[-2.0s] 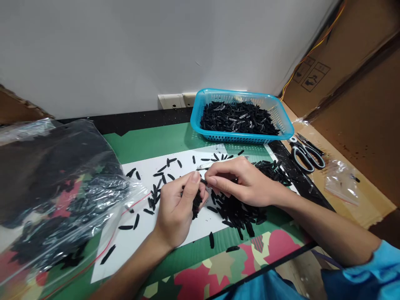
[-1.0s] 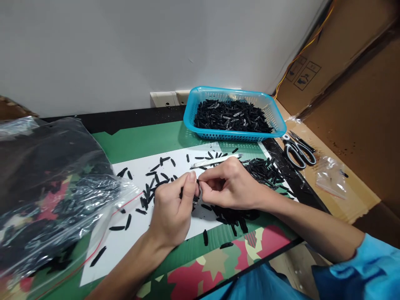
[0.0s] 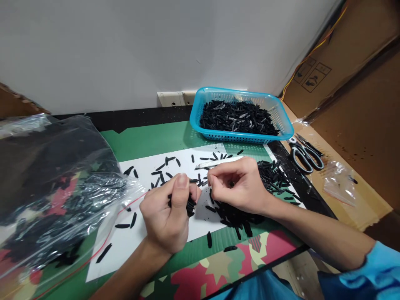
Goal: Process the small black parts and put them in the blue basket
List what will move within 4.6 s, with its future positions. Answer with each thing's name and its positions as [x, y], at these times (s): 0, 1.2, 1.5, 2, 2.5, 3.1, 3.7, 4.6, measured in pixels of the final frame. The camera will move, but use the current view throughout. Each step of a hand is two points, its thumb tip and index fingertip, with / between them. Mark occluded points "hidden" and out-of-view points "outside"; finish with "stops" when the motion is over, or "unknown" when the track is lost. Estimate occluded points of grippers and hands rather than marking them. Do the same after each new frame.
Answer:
handful of small black parts: [189, 206] [199, 208] [201, 208] [195, 209] [198, 213] [199, 211] hidden hidden
small black part: hidden [203, 184] [205, 185] [200, 187] [204, 188] [202, 195] [199, 194] [202, 186]
left hand: [184, 177]/[195, 202] [198, 185]/[203, 206] [198, 184]/[203, 207] [190, 184]/[200, 208] [196, 186]/[205, 212] [197, 188]/[201, 208] [195, 190]/[197, 210] [195, 181]/[200, 195]
right hand: [212, 186]/[216, 195] [213, 193]/[207, 199] [212, 189]/[217, 203] [207, 191]/[204, 201] [208, 190]/[212, 200] [206, 204]/[207, 209] [198, 211]/[206, 217] [203, 202]/[219, 205]

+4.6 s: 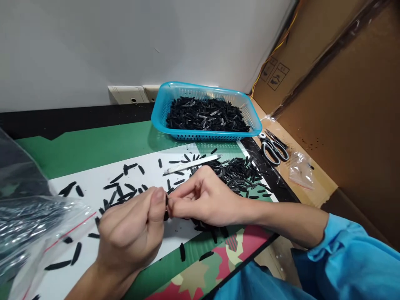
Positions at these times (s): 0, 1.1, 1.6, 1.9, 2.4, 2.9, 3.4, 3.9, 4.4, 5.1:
handful of small black parts: hidden [154, 234] [151, 232] [149, 231] [146, 230] [145, 229] [152, 231] stops
small black part: [167, 200] [157, 211] [161, 204] hidden hidden hidden hidden hidden hidden hidden
left hand: [157, 195]/[165, 210] [141, 215]/[163, 220] [154, 209]/[161, 230] [156, 198]/[169, 229] [112, 183]/[158, 202] [133, 184]/[161, 204] [160, 187]/[166, 225] [164, 190]/[163, 225] [158, 189]/[161, 224] [158, 187]/[163, 221]
right hand: [167, 220]/[188, 219] [167, 206]/[171, 205] [165, 215]/[172, 217] [186, 176]/[185, 184] [135, 220]/[138, 214] [146, 215]/[157, 211] [159, 195]/[173, 193] [161, 202]/[166, 194] [166, 198]/[170, 193] [168, 190]/[174, 196]

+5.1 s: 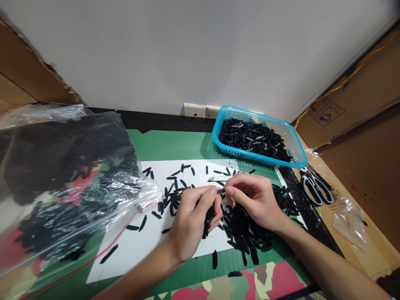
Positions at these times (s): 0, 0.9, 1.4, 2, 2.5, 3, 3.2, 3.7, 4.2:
handful of small black parts: [209, 218] [200, 217] [208, 218] [208, 216] [209, 214] [208, 214] stops
left hand: [219, 185]/[217, 215] [205, 181]/[212, 208] [210, 179]/[214, 198] [219, 186]/[216, 214] [219, 183]/[218, 213] [217, 182]/[217, 211] [216, 182]/[216, 209] [215, 180]/[216, 211] [215, 185]/[216, 212]
right hand: [225, 190]/[226, 197] [245, 148]/[247, 148] [213, 208]/[211, 207] [222, 184]/[222, 191] [221, 181]/[226, 193] [223, 186]/[223, 190] [223, 188]/[220, 187] [224, 185]/[220, 186] [225, 184]/[223, 188]

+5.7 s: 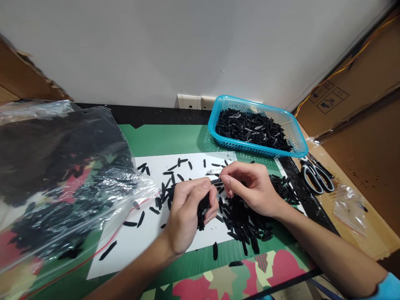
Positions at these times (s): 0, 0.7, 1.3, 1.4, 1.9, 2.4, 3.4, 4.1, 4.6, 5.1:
handful of small black parts: [202, 210] [194, 207] [199, 203] [199, 204] [200, 204] [199, 208] [199, 209] [196, 205] [205, 209] [200, 210]
small black part: hidden hidden hidden [208, 201] [212, 187] [216, 177] [214, 181] hidden hidden hidden
left hand: [213, 180]/[212, 206] [201, 176]/[204, 199] [202, 171]/[208, 189] [204, 171]/[209, 189] [207, 169]/[214, 186] [212, 177]/[216, 198] [212, 179]/[212, 200] [204, 173]/[216, 198] [211, 173]/[216, 203] [216, 176]/[220, 202]
right hand: [221, 180]/[222, 186] [238, 145]/[235, 138] [212, 207]/[208, 201] [213, 204]/[208, 200] [224, 187]/[216, 190] [222, 176]/[220, 177] [219, 184]/[218, 182] [243, 172]/[246, 189] [217, 201]/[213, 201] [225, 182]/[226, 182]

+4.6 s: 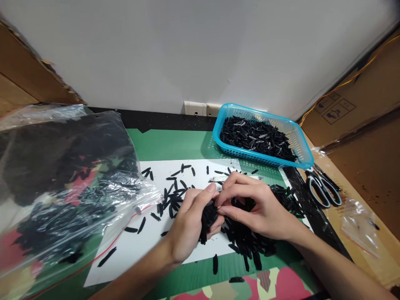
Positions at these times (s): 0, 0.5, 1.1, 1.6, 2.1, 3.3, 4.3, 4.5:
handful of small black parts: [208, 218] [203, 219] [203, 219] [204, 220] [206, 221] [204, 219] [199, 216] [200, 215]
left hand: [215, 181]/[220, 212] [220, 184]/[224, 212] [219, 188]/[219, 212] [218, 187]/[219, 215] [219, 189]/[221, 219] [215, 188]/[215, 210] [214, 183]/[213, 205] [215, 182]/[212, 203]
right hand: [221, 210]/[216, 210] [229, 191]/[230, 191] [229, 193]/[228, 191] [228, 193]/[228, 193] [251, 141]/[259, 125] [239, 121]/[228, 123] [235, 146]/[216, 145] [234, 145]/[221, 150]

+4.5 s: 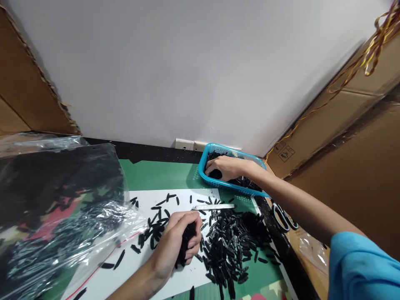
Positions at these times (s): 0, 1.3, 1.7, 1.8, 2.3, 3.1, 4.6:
right hand: [218, 178]/[207, 182] [257, 158]/[250, 160] [245, 172]/[240, 165] [237, 181]/[227, 165] [227, 179]/[203, 180] [225, 174]/[217, 177] [245, 175]/[238, 175]

